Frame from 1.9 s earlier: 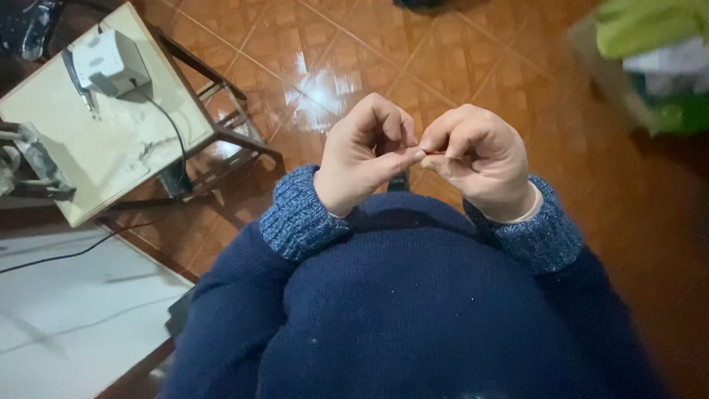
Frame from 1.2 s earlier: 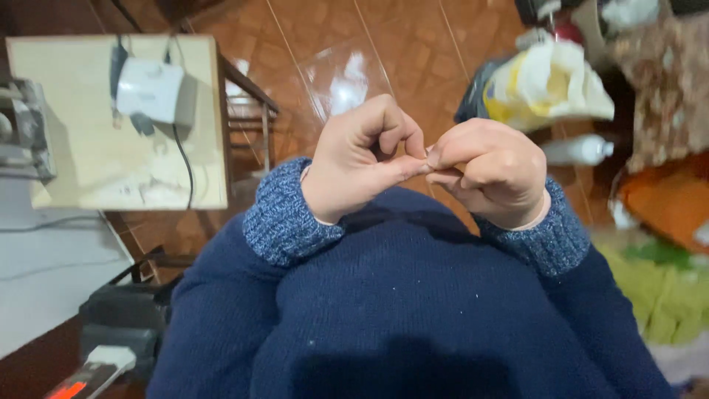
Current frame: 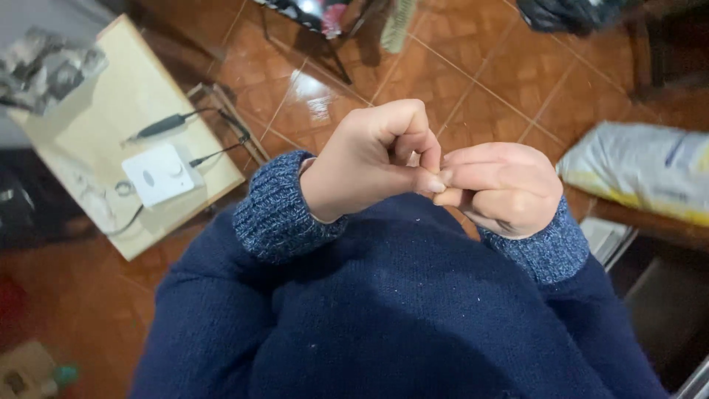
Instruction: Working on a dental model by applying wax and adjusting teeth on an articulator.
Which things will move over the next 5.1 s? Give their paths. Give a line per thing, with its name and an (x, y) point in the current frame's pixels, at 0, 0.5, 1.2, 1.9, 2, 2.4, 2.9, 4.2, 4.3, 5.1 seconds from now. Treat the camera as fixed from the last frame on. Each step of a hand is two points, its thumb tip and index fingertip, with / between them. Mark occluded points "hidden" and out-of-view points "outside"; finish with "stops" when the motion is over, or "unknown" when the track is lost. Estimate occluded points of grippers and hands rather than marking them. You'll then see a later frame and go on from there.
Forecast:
small artificial tooth: (441, 176) outside outside outside outside outside outside outside outside hidden
left hand: (439, 184)/(403, 158) outside outside outside outside outside outside outside outside outside
right hand: (430, 201)/(484, 204) (289, 9)/outside outside outside outside outside outside outside outside outside

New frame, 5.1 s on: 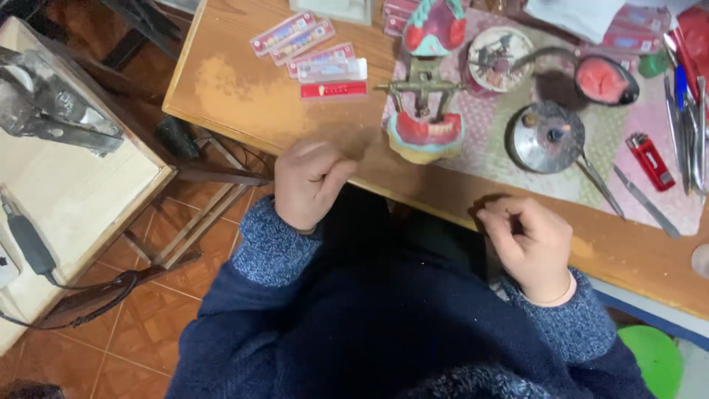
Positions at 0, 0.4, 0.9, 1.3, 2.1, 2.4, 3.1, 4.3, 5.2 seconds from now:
small artificial tooth: hidden hidden hidden hidden (304, 120) (305, 123) hidden (311, 266) hidden
red tooth case with clear lid: (333, 81) (333, 81) (337, 79) (312, 111) (321, 109) (323, 111) (413, 233) hidden hidden
left hand: (349, 159)/(339, 162) (350, 163)/(340, 161) (320, 104)/(312, 89) (296, 132)/(291, 119) (311, 131)/(302, 113) (308, 130)/(300, 115) (345, 218)/(332, 219) (299, 285)/(295, 275) (63, 247)/(69, 248)
right hand: (484, 211)/(496, 211) (490, 196)/(509, 215) (336, 204)/(334, 173) (310, 186)/(325, 149) (312, 185)/(324, 155) (313, 185)/(324, 148) (425, 225)/(425, 208) (321, 256)/(318, 261) (159, 265)/(147, 254)

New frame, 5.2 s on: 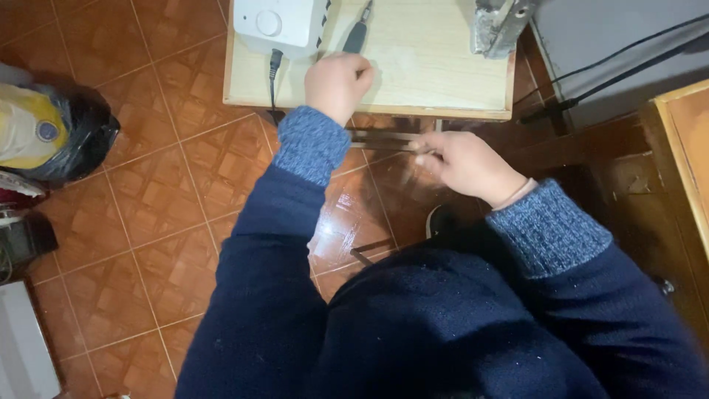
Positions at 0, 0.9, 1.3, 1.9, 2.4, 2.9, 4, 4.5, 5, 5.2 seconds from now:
small artificial tooth: hidden hidden hidden (422, 131) (462, 172) (463, 176) (464, 181) stops
dark corded rotary handpiece: (356, 39) (509, 130) (496, 148) (466, 160) (476, 182) (472, 183) (471, 187) stops
left hand: (370, 70)/(365, 74) (317, 60)/(318, 57) (330, 54)/(328, 48) (422, 134)/(412, 128) (460, 176)/(458, 165) (461, 179)/(458, 172) (461, 184)/(454, 179) (461, 185)/(459, 179) stops
right hand: (421, 164)/(415, 144) (511, 112)/(498, 112) (531, 121)/(483, 131) (457, 163)/(463, 122) (446, 185)/(468, 185) (452, 183)/(457, 187) (453, 189)/(465, 195) (450, 186)/(466, 194) (448, 191)/(468, 194) (454, 191)/(459, 197)

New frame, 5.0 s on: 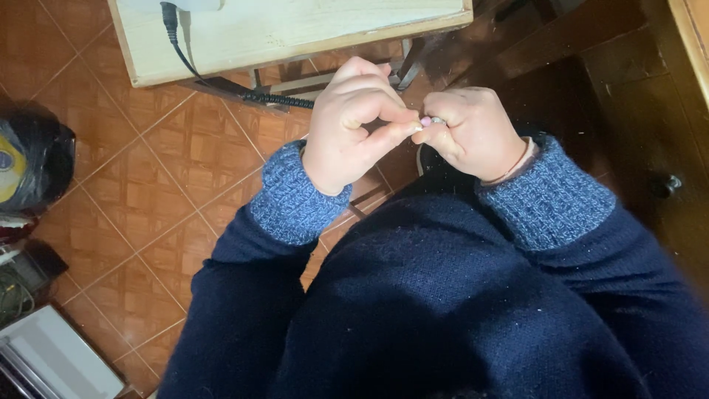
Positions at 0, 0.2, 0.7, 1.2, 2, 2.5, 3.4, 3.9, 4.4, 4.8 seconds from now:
small artificial tooth: (419, 124) (420, 123) (416, 128) (415, 131) (413, 133) (419, 130) (417, 126) (422, 117) (423, 118) (404, 107)
dark corded rotary handpiece: (439, 121) (439, 122) (434, 126) (439, 126) (437, 129) (442, 128) (445, 128) (476, 114) (475, 115) (472, 119)
left hand: (418, 125)/(410, 121) (416, 127)/(413, 122) (415, 132)/(410, 126) (417, 134)/(410, 129) (416, 137)/(405, 131) (420, 137)/(412, 128) (419, 130)/(408, 124) (422, 124)/(422, 112) (420, 125)/(424, 113) (399, 104)/(391, 104)
right hand: (407, 130)/(433, 128) (411, 131)/(423, 133) (408, 135)/(424, 139) (409, 135)/(427, 138) (405, 141)/(434, 136) (409, 141)/(430, 138) (410, 135)/(430, 136) (426, 118)/(425, 121) (430, 117)/(424, 124) (435, 97)/(437, 100)

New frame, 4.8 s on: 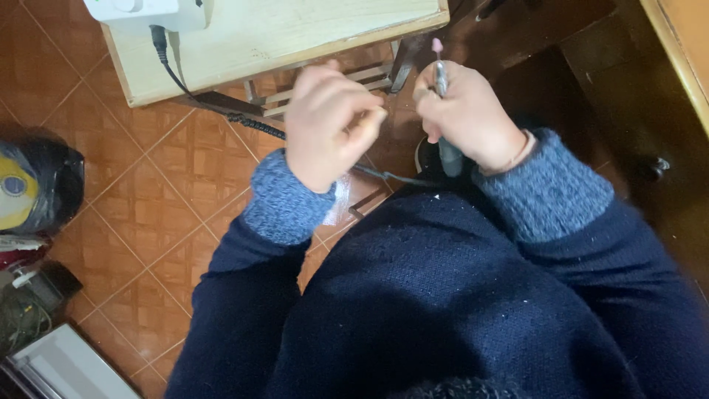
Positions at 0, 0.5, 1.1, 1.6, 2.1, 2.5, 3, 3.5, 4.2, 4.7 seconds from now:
small artificial tooth: (383, 109) hidden hidden hidden hidden hidden hidden hidden hidden outside
dark corded rotary handpiece: (445, 116) (449, 126) (439, 80) outside outside outside stops
left hand: (378, 107)/(370, 107) (195, 20)/(193, 20) (407, 156)/(408, 152) (255, 11)/(248, 6) outside outside outside outside outside outside
right hand: (415, 98)/(418, 100) (409, 94)/(433, 77) (411, 37)/(445, 11) (462, 88)/(446, 43) outside outside unknown

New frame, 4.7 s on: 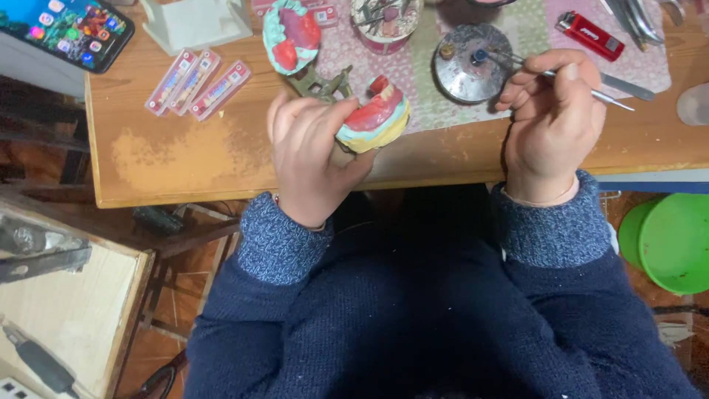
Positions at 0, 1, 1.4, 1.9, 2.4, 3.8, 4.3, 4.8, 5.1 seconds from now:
articulator with wax dental models: (341, 93) (351, 100) (351, 101) (352, 100) (352, 102) (355, 103) (353, 108) stops
thin metal wax spatula: (565, 81) (561, 82) (562, 84) (563, 85) (562, 84) (531, 125) (457, 189) stops
left hand: (367, 148)/(351, 100) (372, 161)/(372, 116) (372, 163)/(373, 118) (370, 164)/(372, 120) (368, 163)/(374, 120) (373, 166)/(376, 122) (370, 169)/(375, 127) stops
right hand: (580, 68)/(543, 70) (576, 73)/(541, 74) (573, 75)/(542, 76) (574, 73)/(540, 75) (571, 74)/(539, 76) (536, 107)/(508, 93) (423, 155)/(447, 164) (422, 160)/(441, 169) (420, 161)/(440, 171)

